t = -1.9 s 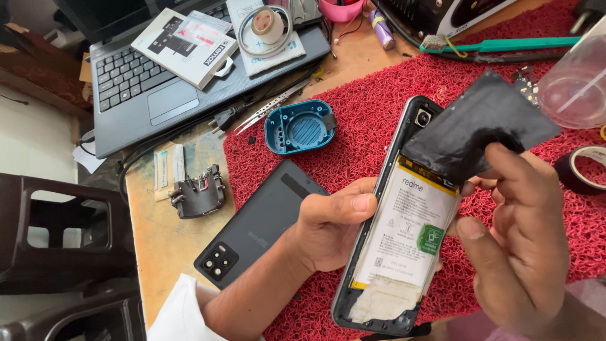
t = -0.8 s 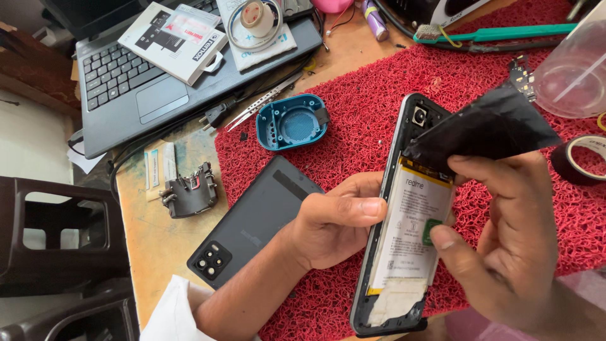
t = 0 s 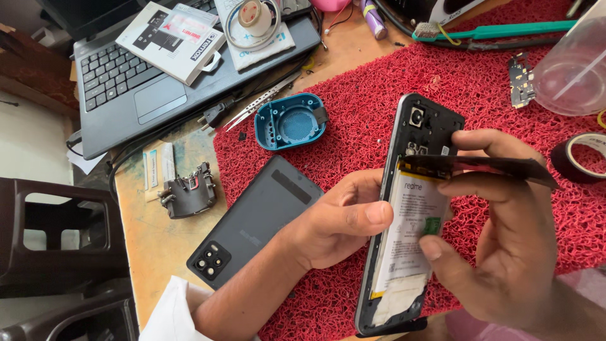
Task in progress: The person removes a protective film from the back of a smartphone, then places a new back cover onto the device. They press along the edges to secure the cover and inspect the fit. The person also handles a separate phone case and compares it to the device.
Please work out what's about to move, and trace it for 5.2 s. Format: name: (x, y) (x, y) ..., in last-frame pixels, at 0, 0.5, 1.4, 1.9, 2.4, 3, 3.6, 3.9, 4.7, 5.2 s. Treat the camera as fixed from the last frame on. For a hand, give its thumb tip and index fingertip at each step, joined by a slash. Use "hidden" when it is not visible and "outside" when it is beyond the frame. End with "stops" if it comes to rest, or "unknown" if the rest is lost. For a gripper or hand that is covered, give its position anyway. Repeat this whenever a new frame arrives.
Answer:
opened smartphone with exposed battery: (409, 216) (409, 216) (393, 200) (393, 203) (397, 211) (399, 213) (403, 215) (405, 217) (406, 226) (408, 229)
left hand: (382, 212)/(423, 199) (377, 211)/(427, 202) (345, 184)/(428, 174) (346, 193)/(415, 182) (353, 207)/(420, 186) (356, 207)/(426, 182) (360, 214)/(415, 196) (368, 219)/(418, 193) (370, 223)/(421, 204) (373, 227)/(420, 206)
right hand: (422, 234)/(448, 183) (448, 226)/(476, 166) (444, 232)/(550, 135) (517, 280)/(424, 196) (497, 271)/(433, 211) (477, 262)/(433, 211) (465, 254)/(437, 211) (460, 251)/(435, 211) (445, 227)/(448, 162) (443, 227)/(444, 178)

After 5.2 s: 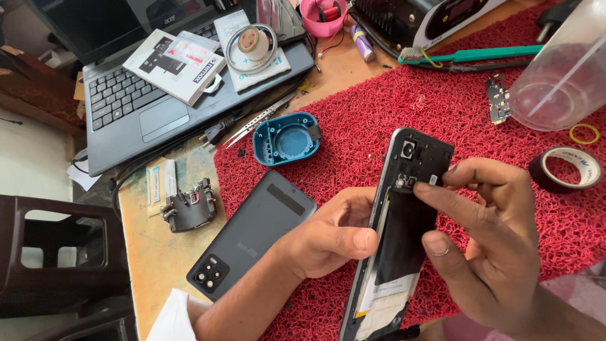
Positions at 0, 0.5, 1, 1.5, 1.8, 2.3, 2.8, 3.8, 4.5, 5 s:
opened smartphone with exposed battery: (398, 239) (402, 239) (401, 241) (363, 225) (375, 233) (446, 171) (445, 184) (460, 188) stops
left hand: (365, 237)/(410, 217) (370, 241)/(411, 215) (379, 248)/(414, 212) (378, 233)/(386, 164) (385, 231)/(395, 171) (361, 179)/(400, 161) (307, 169)/(375, 156) (361, 205)/(386, 159) (378, 216)/(390, 166) (379, 211)/(391, 164)
right hand: (429, 237)/(429, 191) (431, 237)/(427, 202) (427, 239)/(428, 195) (398, 251)/(429, 163) (436, 222)/(453, 131) (513, 142)/(434, 144) (520, 156)/(438, 151) (543, 160)/(448, 158) (545, 158)/(450, 157) (544, 162)/(445, 161)

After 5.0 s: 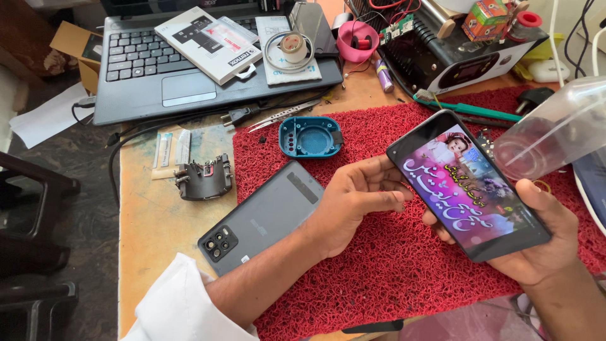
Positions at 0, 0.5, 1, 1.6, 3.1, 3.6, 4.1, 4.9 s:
opened smartphone with exposed battery: (468, 186) (456, 213) (419, 231) (432, 209) (436, 178) (435, 183) (421, 217) (411, 223)
left hand: (400, 197)/(414, 163) (358, 151)/(387, 129) (400, 187)/(409, 162) (424, 250)/(427, 176) (405, 153)/(375, 190) (404, 150)/(377, 188) (396, 158)/(391, 176) (398, 168)/(391, 183)
right hand: (527, 180)/(447, 173) (487, 250)/(447, 193) (435, 275)/(426, 189) (480, 229)/(466, 187) (490, 212)/(476, 198) (494, 224)/(459, 204) (495, 244)/(466, 229) (481, 279)/(452, 252)

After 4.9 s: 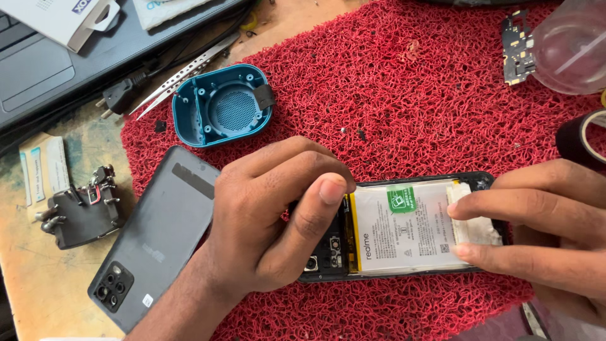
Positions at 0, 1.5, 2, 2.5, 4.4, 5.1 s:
opened smartphone with exposed battery: (396, 229) (423, 245) (321, 190) (436, 207) (375, 265) (375, 265)
matte grey phone back cover: (155, 239) (155, 239) (155, 239) (143, 244) hidden hidden
left hand: (340, 179)/(344, 189) (411, 280)/(405, 233) (413, 278)/(422, 257) (416, 271)/(421, 245) (251, 115)/(274, 120) (336, 218)/(336, 195)

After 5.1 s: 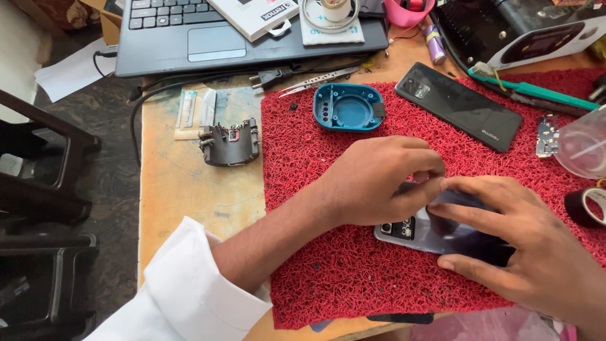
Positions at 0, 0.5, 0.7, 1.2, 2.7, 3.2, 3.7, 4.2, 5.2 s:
opened smartphone with exposed battery: (445, 227) (445, 227) (445, 227) (468, 215) (509, 197) (514, 196) (515, 192) (510, 190) (491, 188)
shiny blue phone back cover: (447, 224) (468, 220) (465, 214) (467, 211) (505, 186) (509, 186) (513, 184) (510, 183) (495, 184)
left hand: (439, 186)/(435, 175) (410, 250)/(431, 190) (411, 246)/(431, 184) (412, 240)/(425, 188) (444, 196)/(461, 171) (442, 194)/(467, 171) (439, 195)/(491, 169) (442, 193)/(489, 169) (445, 193)/(484, 174)
right hand: (446, 267)/(439, 209) (450, 260)/(450, 201) (505, 258)/(494, 220) (520, 262)/(511, 217) (542, 208)/(536, 181) (547, 209)/(537, 184) (549, 206)/(539, 184) (548, 209)/(534, 181) (556, 218)/(511, 184)

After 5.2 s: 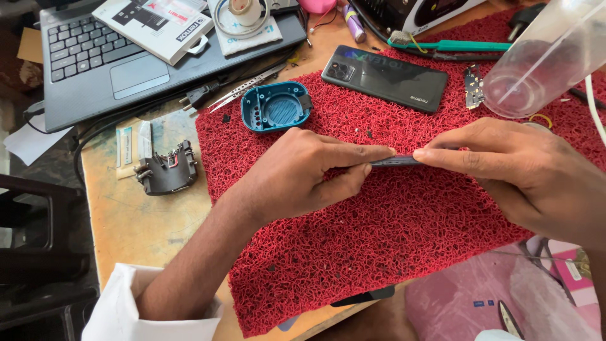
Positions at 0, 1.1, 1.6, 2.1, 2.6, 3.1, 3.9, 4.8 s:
opened smartphone with exposed battery: (402, 163) (419, 161) (410, 185) (397, 193) (385, 200) stops
shiny blue phone back cover: (403, 159) (419, 156) (409, 171) (401, 187) (412, 127) (342, 78) (331, 115) (331, 115)
glossy black phone back cover: (384, 79) (384, 79) (384, 79) (384, 79) (390, 71) (411, 179) (389, 194) (390, 188)
left hand: (362, 178)/(391, 152) (361, 179)/(389, 150) (361, 197)/(387, 172) (351, 226)/(380, 174) (339, 187)/(342, 108) (322, 138)/(295, 81) (346, 229)/(350, 195) (322, 235)/(348, 167)
right hand: (475, 175)/(422, 155) (467, 162)/(456, 140) (465, 194)/(457, 179) (422, 127)/(428, 80) (418, 107)/(430, 58) (454, 211)/(442, 159) (433, 221)/(413, 184) (441, 216)/(415, 183)

